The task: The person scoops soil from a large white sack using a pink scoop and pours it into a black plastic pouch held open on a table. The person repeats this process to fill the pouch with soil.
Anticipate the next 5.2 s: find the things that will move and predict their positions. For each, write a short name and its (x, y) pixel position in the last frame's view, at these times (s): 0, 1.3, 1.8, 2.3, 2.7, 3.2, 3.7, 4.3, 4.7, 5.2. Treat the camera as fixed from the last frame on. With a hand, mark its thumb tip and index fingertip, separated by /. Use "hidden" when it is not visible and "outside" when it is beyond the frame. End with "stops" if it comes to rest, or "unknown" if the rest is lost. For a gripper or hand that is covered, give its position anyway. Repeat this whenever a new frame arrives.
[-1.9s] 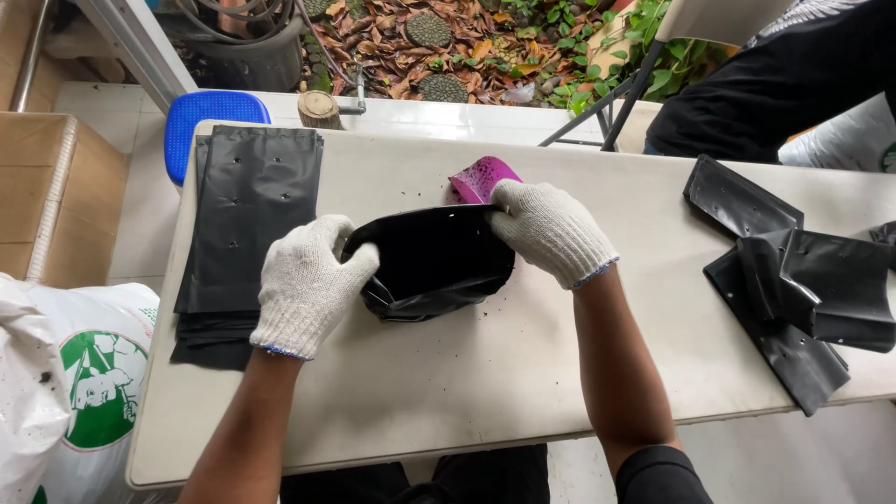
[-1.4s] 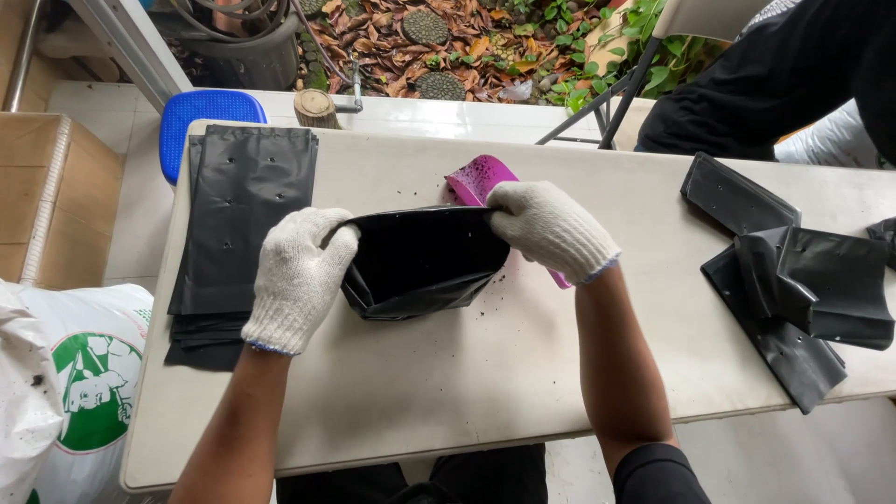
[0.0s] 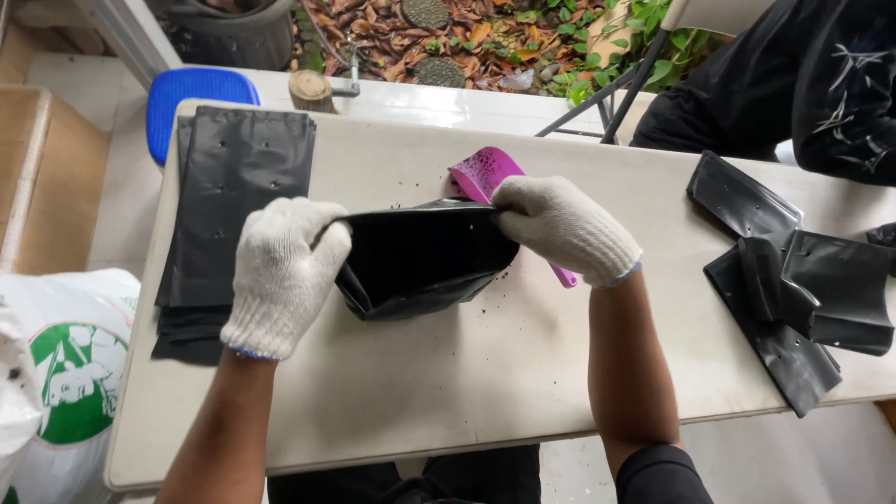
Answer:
black plastic pouch: (423, 259) (425, 260) (421, 257) (418, 257) (419, 259) (428, 274) (442, 358) outside outside outside
left hand: (343, 223)/(352, 222) (351, 223)/(351, 226) (346, 225)/(346, 224) (339, 221)/(342, 220) (343, 223)/(347, 224) (353, 243)/(338, 264) (366, 344)/(368, 346) outside outside (347, 486)/(356, 494)
right hand: (508, 221)/(483, 212) (499, 217)/(486, 212) (503, 222)/(484, 208) (500, 220)/(479, 210) (499, 225)/(486, 223) (510, 253)/(493, 247) (530, 346)/(514, 326) (548, 472)/(536, 458) (550, 500)/(544, 490) (549, 469)/(542, 463)

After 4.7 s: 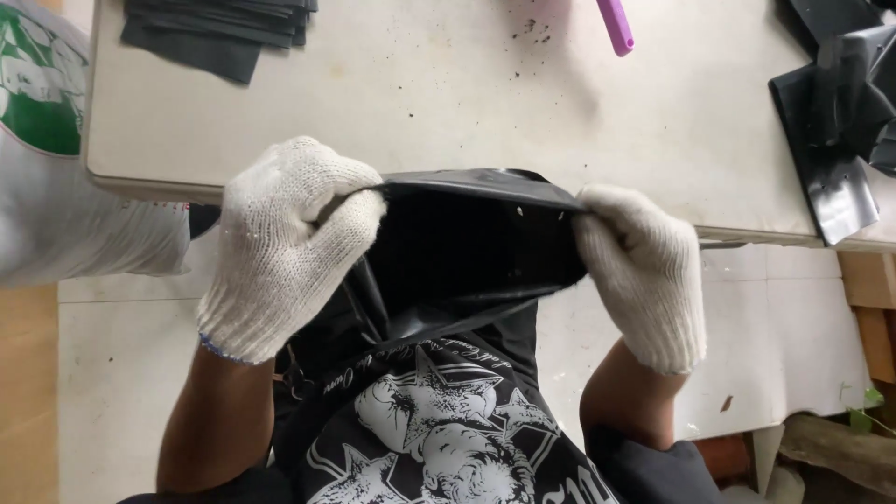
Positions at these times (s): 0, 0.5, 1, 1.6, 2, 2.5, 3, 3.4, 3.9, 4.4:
black plastic pouch: (469, 255) (467, 205) outside outside outside outside outside outside outside outside
pink plastic scoop: (615, 25) (615, 25) (615, 25) (615, 25) (615, 25) (615, 25) (615, 25) (615, 25) outside outside
left hand: (369, 191)/(378, 205) (354, 122)/(364, 135) outside outside outside outside outside outside outside outside
right hand: (580, 215)/(575, 203) (589, 169)/(581, 164) outside outside outside outside outside outside outside outside

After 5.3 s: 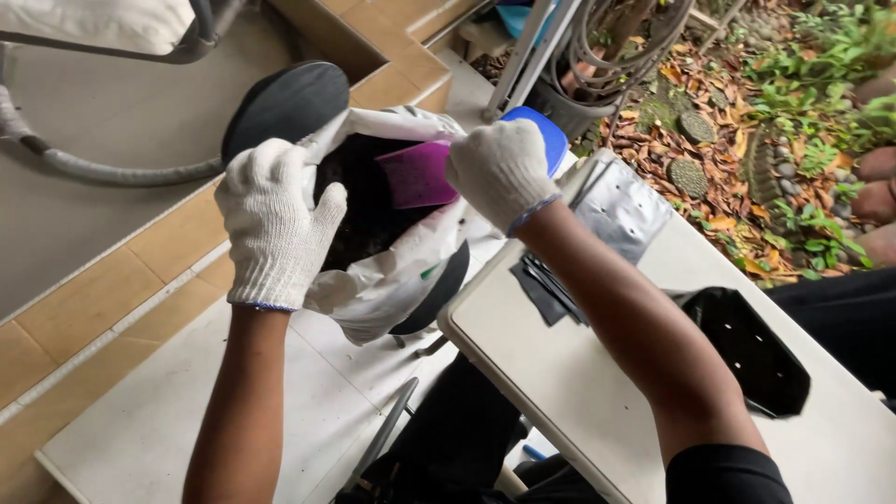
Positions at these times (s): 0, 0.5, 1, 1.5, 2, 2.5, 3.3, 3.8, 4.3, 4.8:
pink plastic scoop: (420, 175) (412, 177) (400, 184) (420, 167) (369, 191) (416, 180) (455, 193) (435, 197) (423, 192) (406, 212)
left hand: (337, 188)/(307, 165) (316, 190)/(300, 181) (296, 174)/(301, 174) (294, 171)/(290, 196) (284, 155)/(283, 194) (290, 161)/(281, 199) (311, 174)/(309, 198) (315, 177)/(315, 198) (311, 172)/(308, 201) (309, 180)/(314, 185)
right hand: (454, 163)/(477, 178) (433, 166)/(468, 171) (426, 173)/(451, 180) (452, 132)/(485, 170) (402, 156)/(447, 188) (450, 144)/(487, 182) (486, 143)/(509, 162) (463, 160)/(489, 191) (465, 148)/(497, 177) (423, 206)/(453, 219)

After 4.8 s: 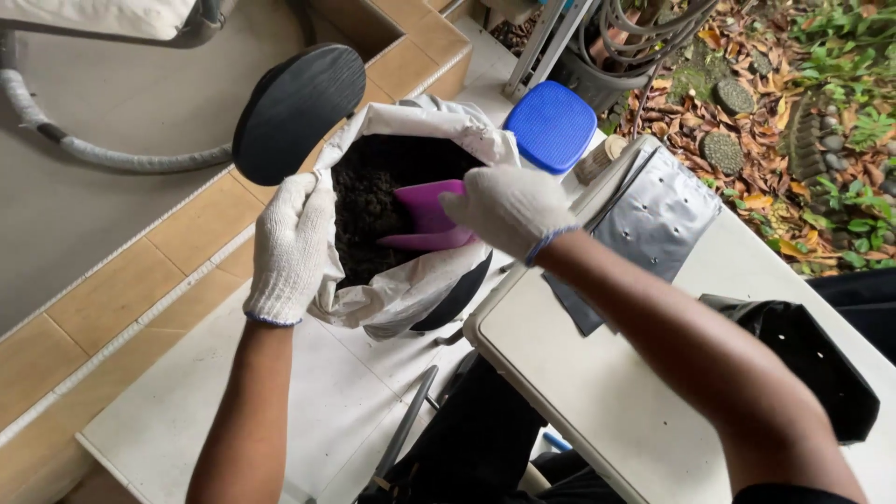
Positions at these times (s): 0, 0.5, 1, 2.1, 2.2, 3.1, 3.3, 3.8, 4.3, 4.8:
pink plastic scoop: (428, 216) (430, 190) (455, 169) (452, 175) (454, 175) (413, 173) (395, 203) (474, 180) (438, 175) (440, 189)
left hand: (324, 186)/(329, 189) (326, 182)/(330, 185) (324, 184)/(326, 185) (305, 183)/(310, 185) (304, 183)/(309, 184) (291, 188)/(288, 233) (285, 194)/(277, 223) (302, 213)/(277, 199) (320, 215)/(312, 181) (312, 217)/(310, 197)
right hand: (447, 210)/(479, 222) (485, 191)/(505, 197) (478, 147)/(510, 169) (485, 167)/(515, 175) (486, 166)/(517, 175) (484, 164)/(536, 189) (437, 175)/(478, 202) (518, 162)/(555, 182) (467, 157)/(493, 157) (462, 175)/(488, 176)

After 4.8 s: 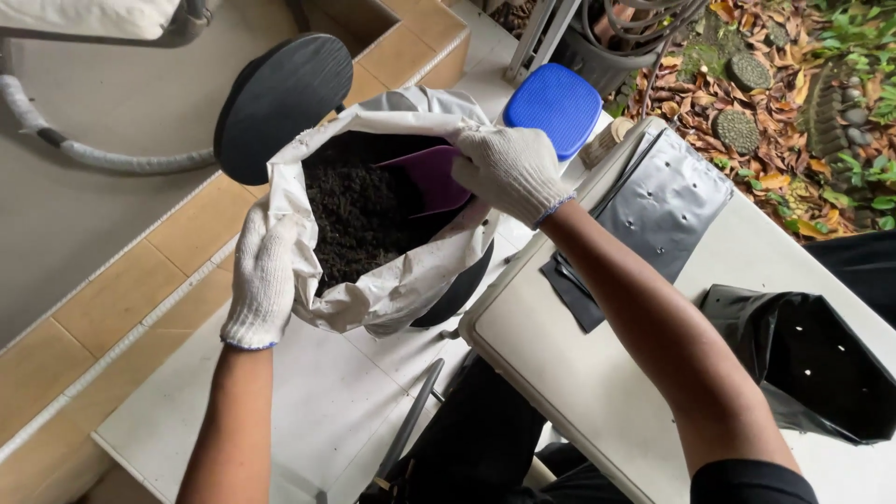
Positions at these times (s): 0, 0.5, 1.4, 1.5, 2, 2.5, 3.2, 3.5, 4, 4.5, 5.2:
pink plastic scoop: (427, 179) (432, 160) (391, 151) (381, 156) (445, 176) (423, 170) (409, 173) (401, 151) (390, 143) (386, 196) (439, 176)
left hand: (291, 214)/(291, 193) (281, 216)/(283, 212) (273, 218)/(286, 206) (272, 218)/(286, 208) (274, 211)/(282, 190) (280, 217)/(294, 213) (282, 218)/(288, 223) (271, 220)/(284, 218) (264, 218)/(265, 223) (272, 225)/(275, 218) (280, 229)/(287, 231)
right hand: (449, 164)/(478, 164) (474, 155)/(507, 152) (444, 114)/(487, 149) (435, 111)/(474, 152) (485, 155)/(525, 165) (444, 146)/(475, 144) (444, 155)/(490, 172) (459, 120)/(508, 153) (447, 118)/(486, 126) (408, 160)/(447, 162) (474, 132)/(517, 159)

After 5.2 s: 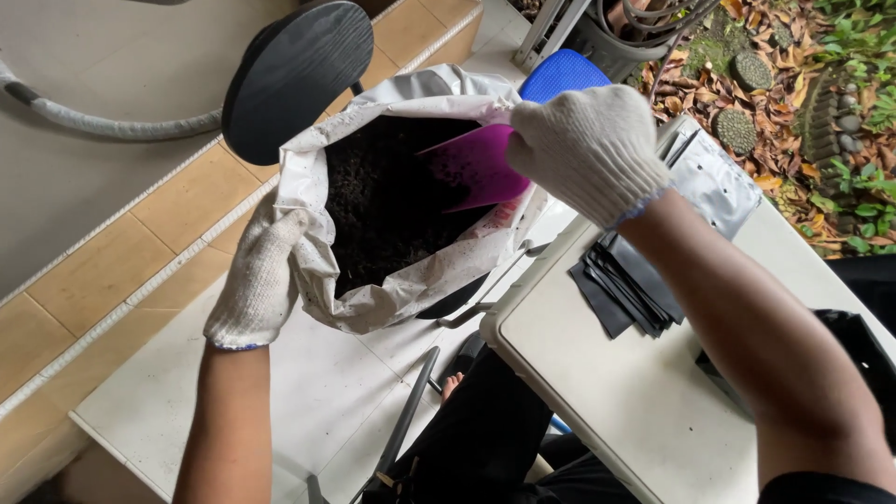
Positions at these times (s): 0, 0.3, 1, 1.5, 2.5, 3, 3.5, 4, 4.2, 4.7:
pink plastic scoop: (476, 168) (453, 174) (473, 167) (486, 164) (451, 174) (441, 178) (471, 160) (471, 164) (480, 159) (482, 156)
left hand: (302, 217)/(309, 219) (306, 216)/(317, 196) (303, 214)/(305, 211) (301, 220)/(308, 221) (310, 214)/(315, 189) (317, 211)/(323, 189) (306, 213)/(314, 200) stops
right hand: (519, 123)/(564, 156) (483, 157)/(518, 164) (511, 144)/(516, 162) (531, 122)/(562, 151) (485, 149)/(509, 162) (475, 157)/(497, 167) (516, 140)/(512, 149) (516, 150)/(508, 159) stops

